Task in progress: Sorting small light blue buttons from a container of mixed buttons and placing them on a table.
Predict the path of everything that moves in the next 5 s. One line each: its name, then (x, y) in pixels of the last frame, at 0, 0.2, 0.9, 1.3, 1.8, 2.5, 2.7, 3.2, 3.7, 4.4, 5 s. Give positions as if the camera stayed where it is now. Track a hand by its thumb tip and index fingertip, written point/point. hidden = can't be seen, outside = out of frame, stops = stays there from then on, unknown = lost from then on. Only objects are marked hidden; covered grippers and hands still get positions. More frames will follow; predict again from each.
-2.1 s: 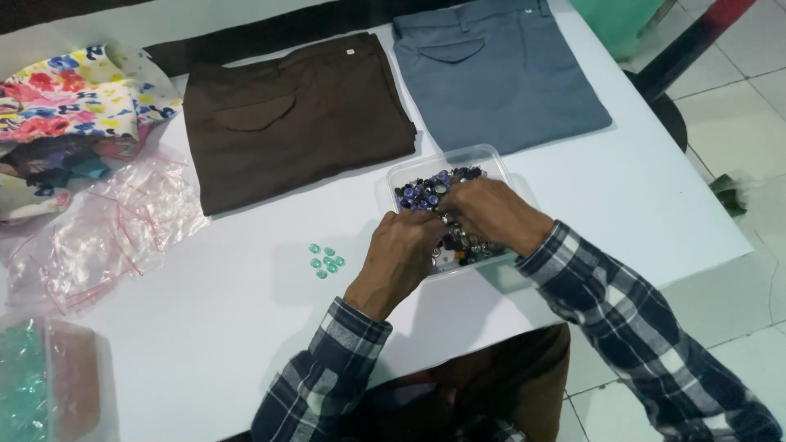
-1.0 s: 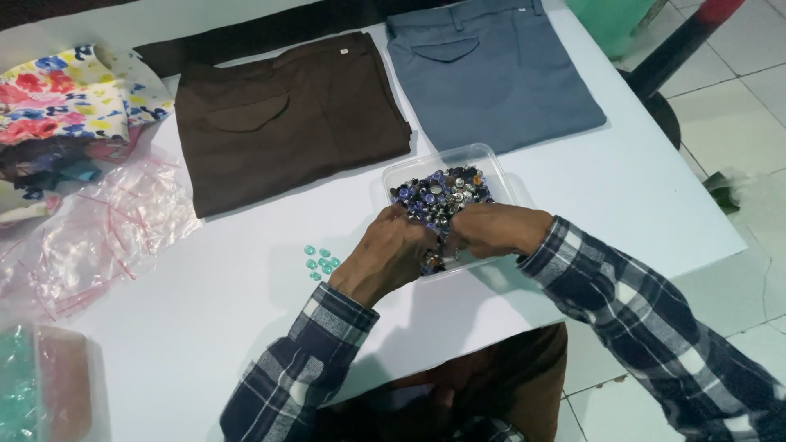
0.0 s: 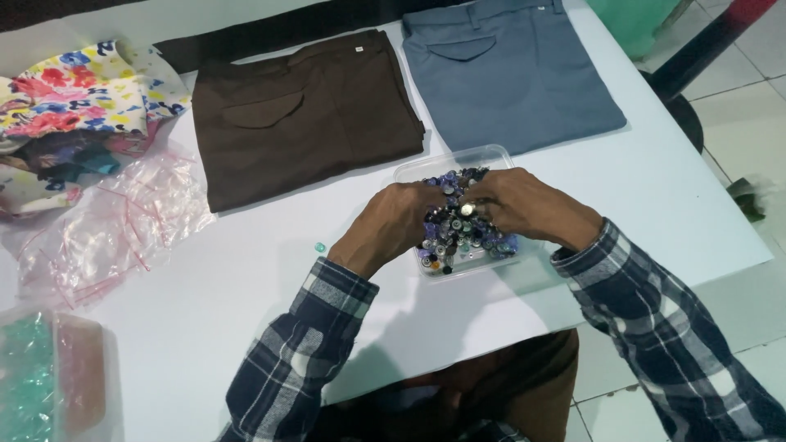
left hand: (420, 216)/(447, 213) (419, 214)/(434, 211) (419, 205)/(419, 206) (429, 199)/(438, 201) (421, 203)/(435, 202) (415, 207)/(424, 207) (414, 198)/(429, 189) (439, 206)/(436, 186) (307, 302)/(305, 288) (323, 292)/(310, 276) (430, 261)/(456, 237)
right hand: (485, 209)/(461, 200) (459, 239)/(444, 235) (478, 219)/(478, 215) (486, 219)/(475, 222) (481, 236)/(476, 237) (440, 220)/(432, 219) (446, 212)/(438, 211) (439, 210)/(429, 193) (342, 295)/(336, 280) (376, 284)/(369, 262) (472, 227)/(449, 226)

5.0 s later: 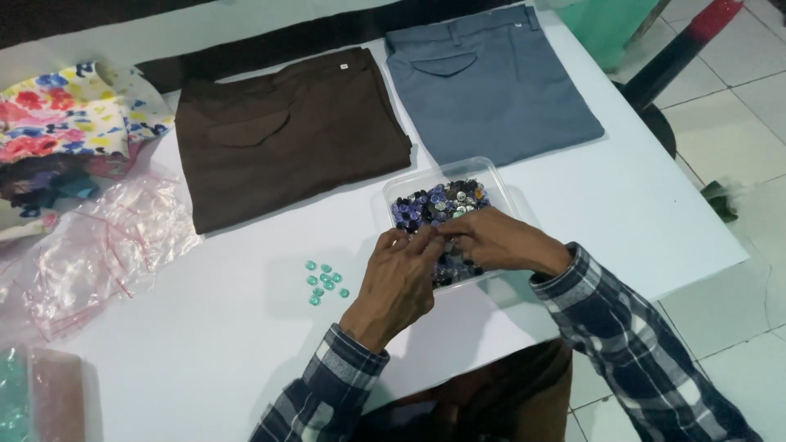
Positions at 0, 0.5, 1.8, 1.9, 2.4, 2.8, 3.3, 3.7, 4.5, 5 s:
left hand: (419, 274)/(444, 249) (420, 274)/(432, 280) (404, 255)/(424, 233) (404, 257)/(426, 235) (409, 263)/(423, 244) (410, 259)/(424, 248) (412, 256)/(420, 234) (417, 258)/(422, 250) (406, 263)/(413, 254) (409, 219)/(435, 207)
right hand: (459, 239)/(436, 238) (486, 241)/(442, 246) (459, 224)/(437, 228) (472, 208)/(451, 213) (480, 227)/(458, 231) (484, 232)/(462, 242) (474, 223)/(450, 222) (462, 215)/(429, 218) (450, 221)/(418, 224) (475, 208)/(461, 196)

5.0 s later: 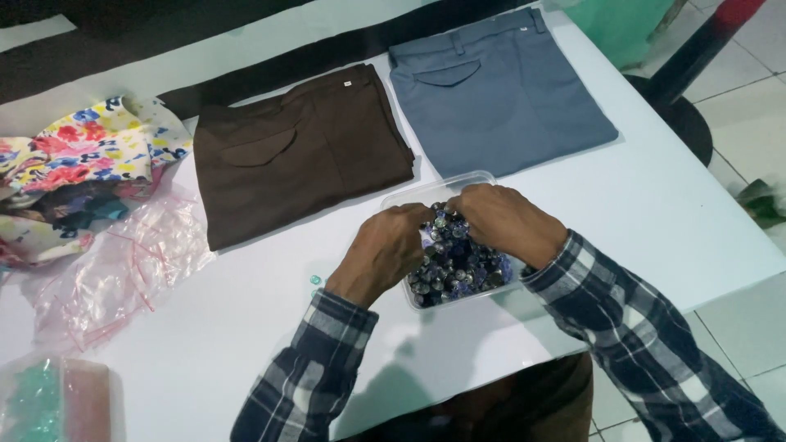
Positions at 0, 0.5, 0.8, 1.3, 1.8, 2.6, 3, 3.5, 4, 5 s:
left hand: (407, 238)/(434, 225) (426, 229)/(441, 209) (425, 273)/(433, 263) (393, 240)/(428, 222) (397, 232)/(428, 214) (399, 225)/(420, 211) (400, 243)/(426, 233) (409, 279)/(416, 280) (403, 272)/(414, 272) (403, 268)/(423, 257)
right hand: (476, 225)/(462, 212) (462, 257)/(460, 256) (497, 226)/(465, 223) (471, 210)/(459, 210) (465, 201)/(441, 202) (439, 275)/(423, 278) (466, 228)/(441, 227) (487, 236)/(462, 234) (475, 230)/(450, 229) (470, 251)/(433, 247)

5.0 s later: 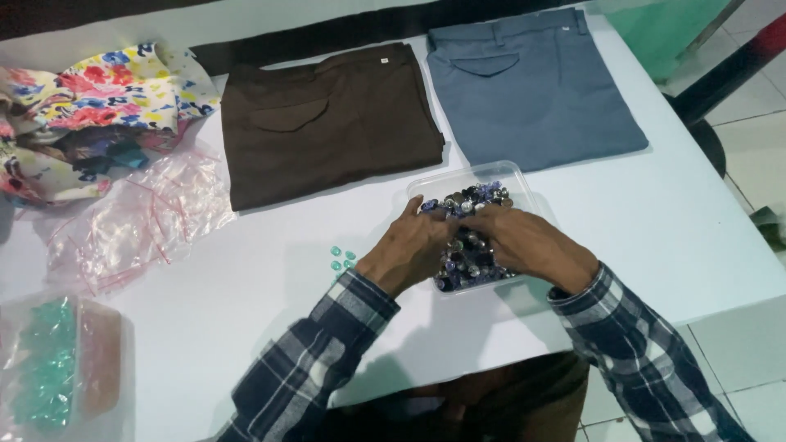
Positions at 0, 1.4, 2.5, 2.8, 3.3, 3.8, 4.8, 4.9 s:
small bunch of light blue buttons: (343, 259) (343, 259) (343, 259) (339, 271) (335, 274) stops
left hand: (428, 246)/(449, 237) (433, 230)/(450, 216) (330, 286)/(320, 256) (333, 285)/(332, 258) (328, 285)/(327, 269) (178, 303)/(172, 277) (133, 288)/(122, 262) (132, 283)/(124, 259)
right hand: (499, 237)/(460, 229) (469, 246)/(461, 238) (352, 298)/(360, 264) (343, 282)/(343, 257) (340, 285)/(334, 259) (257, 316)/(232, 305) (162, 241)/(146, 227) (150, 239)/(135, 231)

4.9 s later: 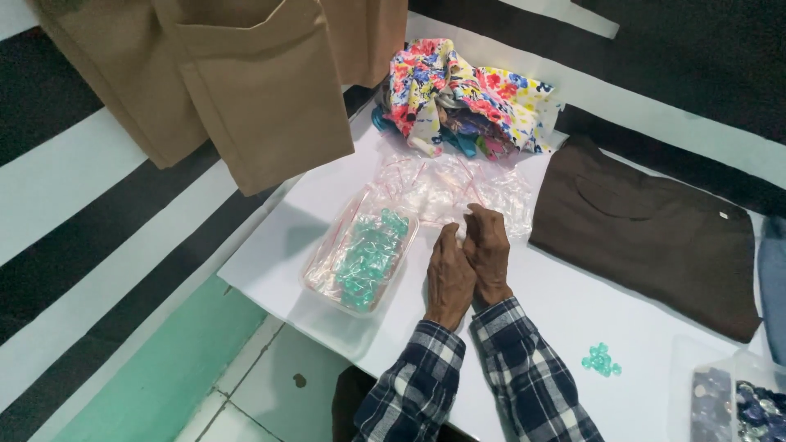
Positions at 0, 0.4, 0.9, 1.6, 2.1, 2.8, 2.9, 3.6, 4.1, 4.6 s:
small clear zip bag: (464, 210) (473, 218) (473, 222) (510, 293) (643, 366) (682, 401) (703, 403) (672, 390) outside outside
left hand: (458, 247)/(460, 225) (468, 239)/(455, 217) (470, 233)/(468, 226) (510, 274)/(515, 267) (620, 347)/(615, 338) (701, 424)/(692, 403) (711, 426)/(703, 416) (670, 401)/(664, 405) outside outside
right hand: (471, 221)/(470, 209) (492, 214)/(487, 210) (494, 213)/(483, 217) (528, 312)/(540, 285) (659, 406)/(645, 381) (685, 417)/(690, 416) (698, 432)/(692, 411) outside/(694, 416) outside outside

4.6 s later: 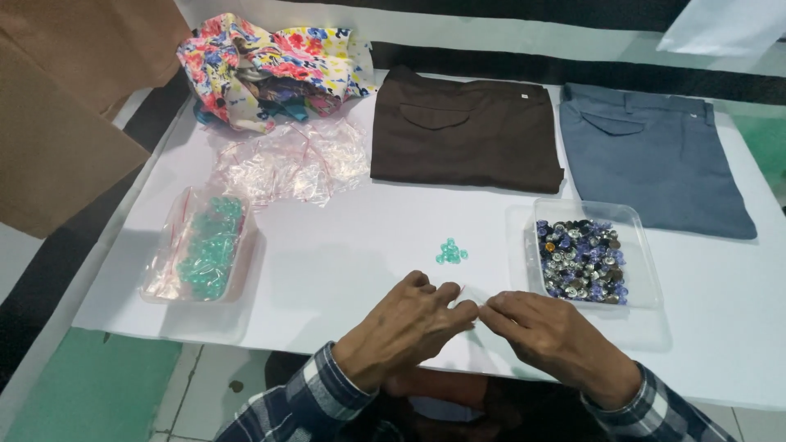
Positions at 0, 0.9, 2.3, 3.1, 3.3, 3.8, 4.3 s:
small clear zip bag: (472, 304) (431, 296) (431, 267) (415, 267) (403, 266) (412, 265) (411, 265)
left hand: (471, 323)/(462, 312) (424, 303)/(433, 296) (426, 270)/(430, 260) (413, 264)/(417, 253) (395, 266)/(402, 253) (403, 263)/(412, 252) (403, 262)/(409, 250)
right hand: (504, 314)/(479, 307) (482, 280)/(479, 268) (447, 263)/(440, 239) (467, 241)/(457, 230) (460, 256)/(446, 231) (466, 255)/(454, 245) (464, 255)/(453, 248)

